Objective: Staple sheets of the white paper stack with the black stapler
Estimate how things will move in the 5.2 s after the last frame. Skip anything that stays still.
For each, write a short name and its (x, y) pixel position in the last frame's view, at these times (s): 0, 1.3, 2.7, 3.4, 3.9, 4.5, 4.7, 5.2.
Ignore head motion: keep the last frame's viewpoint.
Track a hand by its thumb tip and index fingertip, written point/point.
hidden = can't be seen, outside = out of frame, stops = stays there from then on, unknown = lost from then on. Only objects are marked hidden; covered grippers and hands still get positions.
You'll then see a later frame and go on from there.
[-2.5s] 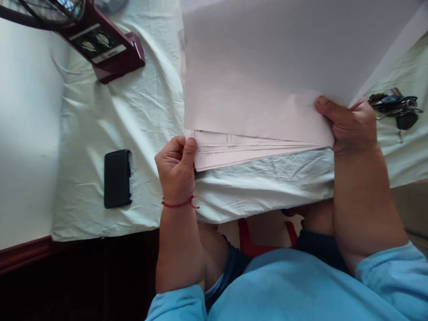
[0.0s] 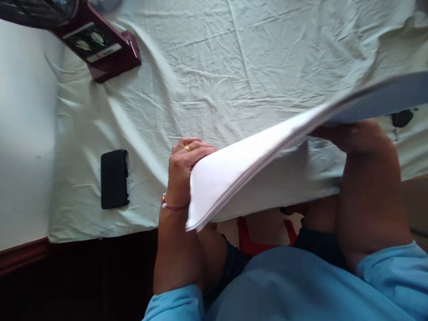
white paper stack: (288, 138) (264, 90) (268, 101) (265, 107) (269, 101) (260, 89) (252, 100) (261, 84)
black stapler: hidden (203, 161) (199, 161) (202, 163) (204, 165) (203, 172) stops
left hand: (220, 154)/(219, 160) (195, 145)/(195, 158) (194, 144)/(191, 157) (198, 145)/(190, 161) (199, 146)/(191, 162) unknown
right hand: (302, 136)/(317, 119) (284, 123)/(291, 113) (290, 125)/(295, 120) (289, 128)/(293, 125) (291, 123)/(295, 117) (292, 119)/(299, 108) (287, 117)/(293, 111) (293, 109)/(301, 101)

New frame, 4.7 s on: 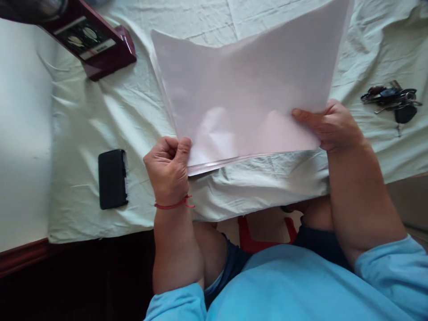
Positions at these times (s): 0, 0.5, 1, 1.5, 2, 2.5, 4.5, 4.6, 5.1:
white paper stack: (251, 96) (260, 80) (266, 67) (262, 74) (258, 83) (251, 75) (263, 105) (252, 103) (262, 77)
left hand: (190, 134)/(183, 153) (188, 130)/(183, 156) (181, 128)/(186, 158) (180, 126)/(178, 150) (183, 125)/(184, 144) (180, 132)/(178, 145) unknown
right hand: (287, 113)/(293, 107) (293, 105)/(301, 97) (301, 102)/(304, 93) (297, 105)/(300, 94) (293, 108)/(296, 100) (292, 108)/(295, 99) (290, 131)/(297, 114) (289, 128)/(296, 113) (286, 118)/(292, 102)

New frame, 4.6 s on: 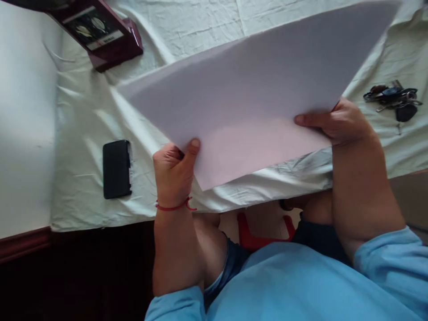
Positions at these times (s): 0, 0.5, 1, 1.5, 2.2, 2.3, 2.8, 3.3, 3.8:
white paper stack: (257, 96) (268, 73) (264, 87) (266, 92) (268, 96) (269, 96) (273, 84) (267, 78) (268, 76)
left hand: (201, 137)/(194, 152) (190, 136)/(187, 136) (198, 143)/(195, 141) (208, 157)/(205, 148) (207, 155)/(206, 149) (208, 155)/(208, 151) (205, 148)/(203, 156) (201, 126)/(193, 133) (216, 129)/(205, 141)
right hand: (293, 123)/(299, 109) (290, 113)/(296, 99) (285, 117)/(291, 107) (288, 118)/(292, 108) (291, 119)/(295, 110) (291, 120)/(295, 109) (295, 109)/(299, 99) (292, 102)/(298, 95) (298, 98)/(302, 91)

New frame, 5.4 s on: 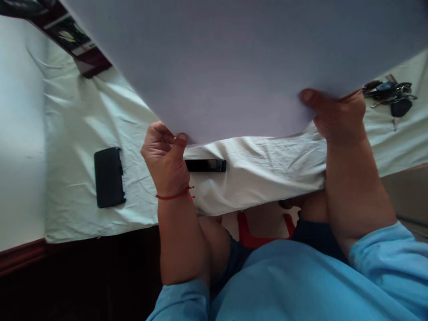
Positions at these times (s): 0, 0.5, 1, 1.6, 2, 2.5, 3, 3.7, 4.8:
white paper stack: (247, 58) (249, 94) (226, 98) (249, 106) (252, 88) (264, 90) (258, 97) (262, 97) (258, 72)
black stapler: (204, 165) (204, 165) (204, 165) (204, 165) (204, 165) (203, 166) (193, 158) (193, 158) (196, 165)
left hand: (191, 130)/(175, 134) (186, 124)/(171, 125) (171, 125)/(165, 128) (194, 134)/(179, 137) (195, 127)/(189, 130) (217, 175)/(213, 159) (203, 162)/(199, 153) (202, 154)/(199, 156) (181, 124)/(178, 130)
right hand: (300, 100)/(309, 68) (286, 109)/(308, 93) (285, 106)/(295, 99) unknown

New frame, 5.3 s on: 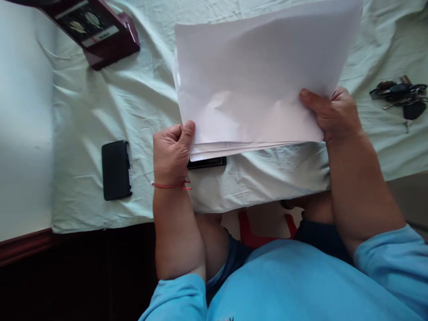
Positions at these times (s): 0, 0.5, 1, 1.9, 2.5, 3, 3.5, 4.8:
white paper stack: (262, 80) (275, 65) (278, 64) (273, 65) (272, 72) (260, 83) (269, 77) (274, 84)
left hand: (201, 121)/(189, 144) (200, 118)/(190, 138) (188, 109)/(186, 135) (181, 108)/(182, 137) (205, 122)/(185, 123) (204, 127)/(183, 118) (205, 121)/(195, 124) (200, 130)/(202, 140)
right hand: (297, 94)/(300, 91) (305, 87)/(307, 84) (307, 85)/(308, 84) (313, 89)/(310, 83) (307, 113)/(308, 83) (292, 116)/(305, 96) (294, 110)/(305, 99) (297, 112)/(306, 103)

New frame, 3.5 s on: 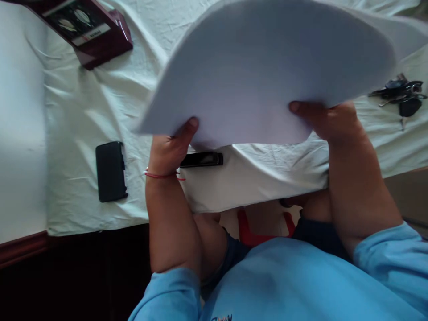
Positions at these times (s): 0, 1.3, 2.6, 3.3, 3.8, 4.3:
white paper stack: (264, 76) (270, 83) (262, 59) (272, 90) (274, 92) (273, 95)
left hand: (200, 121)/(191, 124) (195, 130)/(198, 140) (202, 111)/(200, 118) (212, 141)/(206, 136) (215, 157)/(210, 151) (218, 159)/(209, 154)
right hand: (290, 109)/(301, 97) (294, 111)/(302, 102) (304, 103)/(306, 87) (295, 115)/(303, 104) stops

